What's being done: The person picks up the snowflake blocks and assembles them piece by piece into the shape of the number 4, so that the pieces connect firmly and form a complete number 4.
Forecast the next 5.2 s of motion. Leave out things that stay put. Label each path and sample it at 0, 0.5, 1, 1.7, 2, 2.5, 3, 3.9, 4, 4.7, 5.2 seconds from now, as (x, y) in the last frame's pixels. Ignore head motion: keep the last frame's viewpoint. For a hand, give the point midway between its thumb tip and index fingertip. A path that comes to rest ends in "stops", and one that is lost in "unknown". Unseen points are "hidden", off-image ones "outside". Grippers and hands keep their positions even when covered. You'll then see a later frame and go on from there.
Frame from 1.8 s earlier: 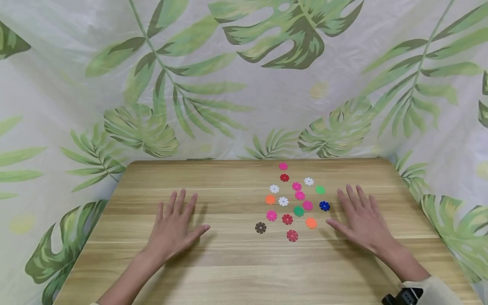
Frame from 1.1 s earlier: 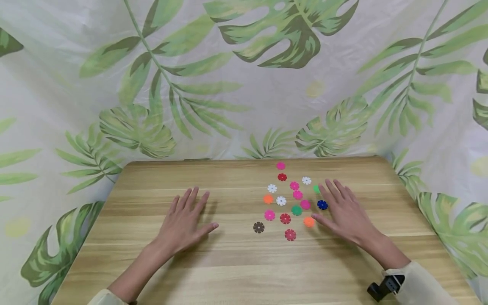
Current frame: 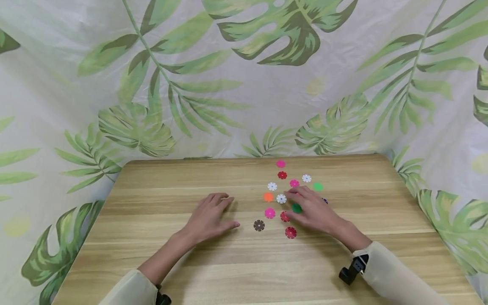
brown snowflake block: (258, 225) (258, 225) (258, 225) (258, 225) (258, 225) (258, 225) (261, 224) (259, 220) (258, 219) (260, 208) (260, 205)
pink snowflake block: (269, 213) (269, 213) (269, 213) (269, 213) (270, 212) (270, 211) (271, 210) (273, 210) (273, 209) (273, 200) (271, 197)
left hand: (227, 210) (239, 219) (246, 222) (250, 224) (250, 224) (252, 221) (253, 223) (250, 219) (249, 217) (249, 206) (249, 203)
right hand: (275, 203) (266, 208) (261, 211) (260, 211) (259, 211) (260, 211) (262, 210) (263, 209) (263, 208) (267, 198) (264, 196)

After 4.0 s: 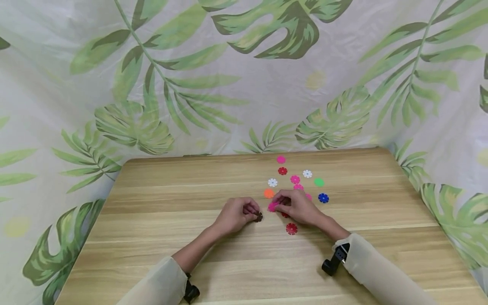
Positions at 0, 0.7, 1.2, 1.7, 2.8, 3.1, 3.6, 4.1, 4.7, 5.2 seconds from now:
brown snowflake block: (258, 216) (259, 206) (260, 202) (259, 201) (262, 201) (261, 202) (259, 202) (256, 203) (252, 204) (251, 204)
pink snowflake block: (273, 206) (273, 197) (271, 195) (269, 194) (268, 195) (267, 195) (264, 195) (260, 196) (255, 197) (254, 196)
left hand: (249, 214) (248, 204) (249, 201) (248, 199) (251, 198) (251, 198) (250, 198) (248, 200) (244, 200) (243, 201)
right hand: (263, 205) (266, 196) (264, 193) (263, 193) (263, 194) (262, 193) stops

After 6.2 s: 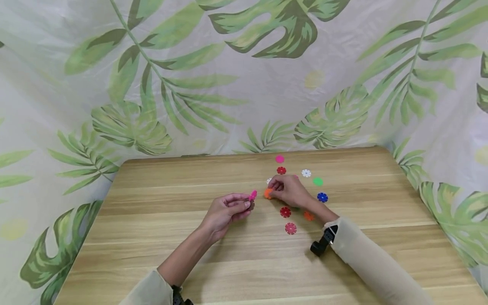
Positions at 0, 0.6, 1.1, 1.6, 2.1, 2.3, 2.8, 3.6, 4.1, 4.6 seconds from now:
orange snowflake block: (268, 193) (268, 187) (265, 185) (262, 186) (262, 186) (263, 186) (264, 189) (261, 186) stops
right hand: (260, 191) (260, 183) (257, 182) (255, 183) (255, 185) (255, 185) (255, 186) (258, 182) (269, 199) (280, 220)

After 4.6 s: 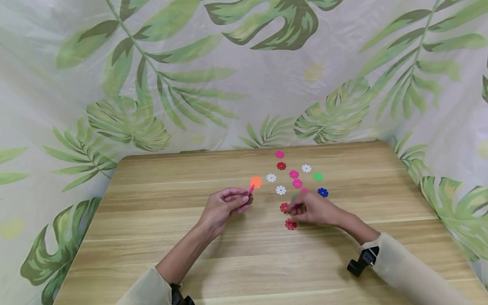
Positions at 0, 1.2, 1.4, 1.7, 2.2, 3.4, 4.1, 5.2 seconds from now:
brown snowflake block: (248, 198) (248, 197) (249, 196) (249, 197) (249, 198) (253, 202) (255, 203) (260, 205)
pink snowflake block: (251, 190) (251, 188) (252, 189) (253, 189) (253, 190) (257, 193) (259, 194) (262, 198)
orange snowflake block: (256, 182) (257, 181) (257, 180) (258, 181) (259, 182) (263, 186) (266, 186) (267, 189)
red snowflake block: (291, 224) (292, 222) (292, 218) (289, 212) (285, 195) (274, 176) (272, 179) (273, 181)
left hand: (239, 195) (240, 194) (240, 194) (240, 194) (240, 195) (244, 198) (247, 198) (250, 200)
right hand: (280, 216) (280, 223) (280, 219) (279, 211) (276, 194) (267, 175) (264, 177) (264, 180)

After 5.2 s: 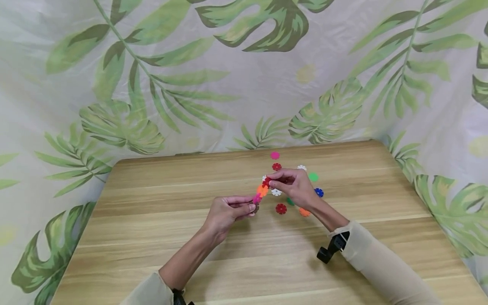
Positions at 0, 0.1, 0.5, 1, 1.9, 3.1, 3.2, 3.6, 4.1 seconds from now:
brown snowflake block: (255, 207) (255, 207) (252, 203) (251, 203) (246, 200) (244, 199) (245, 199) (247, 202) (248, 204)
pink snowflake block: (257, 199) (257, 198) (256, 195) (255, 195) (248, 191) (246, 191) (247, 191) (248, 193) (251, 194)
orange snowflake block: (262, 191) (262, 191) (263, 188) (261, 188) (253, 184) (250, 182) (250, 183) (251, 184) (254, 187)
red snowflake block: (267, 182) (267, 182) (268, 180) (267, 179) (256, 176) (252, 175) (252, 175) (254, 177) (257, 179)
red snowflake block: (281, 208) (281, 208) (281, 208) (281, 208) (281, 208) (279, 205) (279, 202) (276, 189) (273, 175)
left hand: (245, 201) (246, 201) (244, 198) (242, 197) stops
right hand: (259, 181) (260, 181) (261, 180) (260, 176) (267, 205) (269, 206) (268, 204) (267, 189) (264, 174)

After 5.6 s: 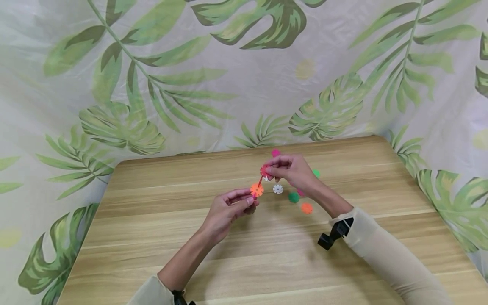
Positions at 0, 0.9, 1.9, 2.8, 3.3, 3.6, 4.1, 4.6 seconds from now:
brown snowflake block: hidden hidden (242, 210) (242, 212) (235, 211) stops
orange snowflake block: (257, 190) (255, 192) (252, 194) (252, 196) (244, 194) stops
red snowflake block: (260, 181) (258, 184) (257, 186) (256, 188) (249, 186) stops
red snowflake block: (265, 171) (264, 176) (261, 179) (262, 181) (254, 179) stops
left hand: (245, 194) (245, 193) (242, 192) (245, 192) (237, 191) stops

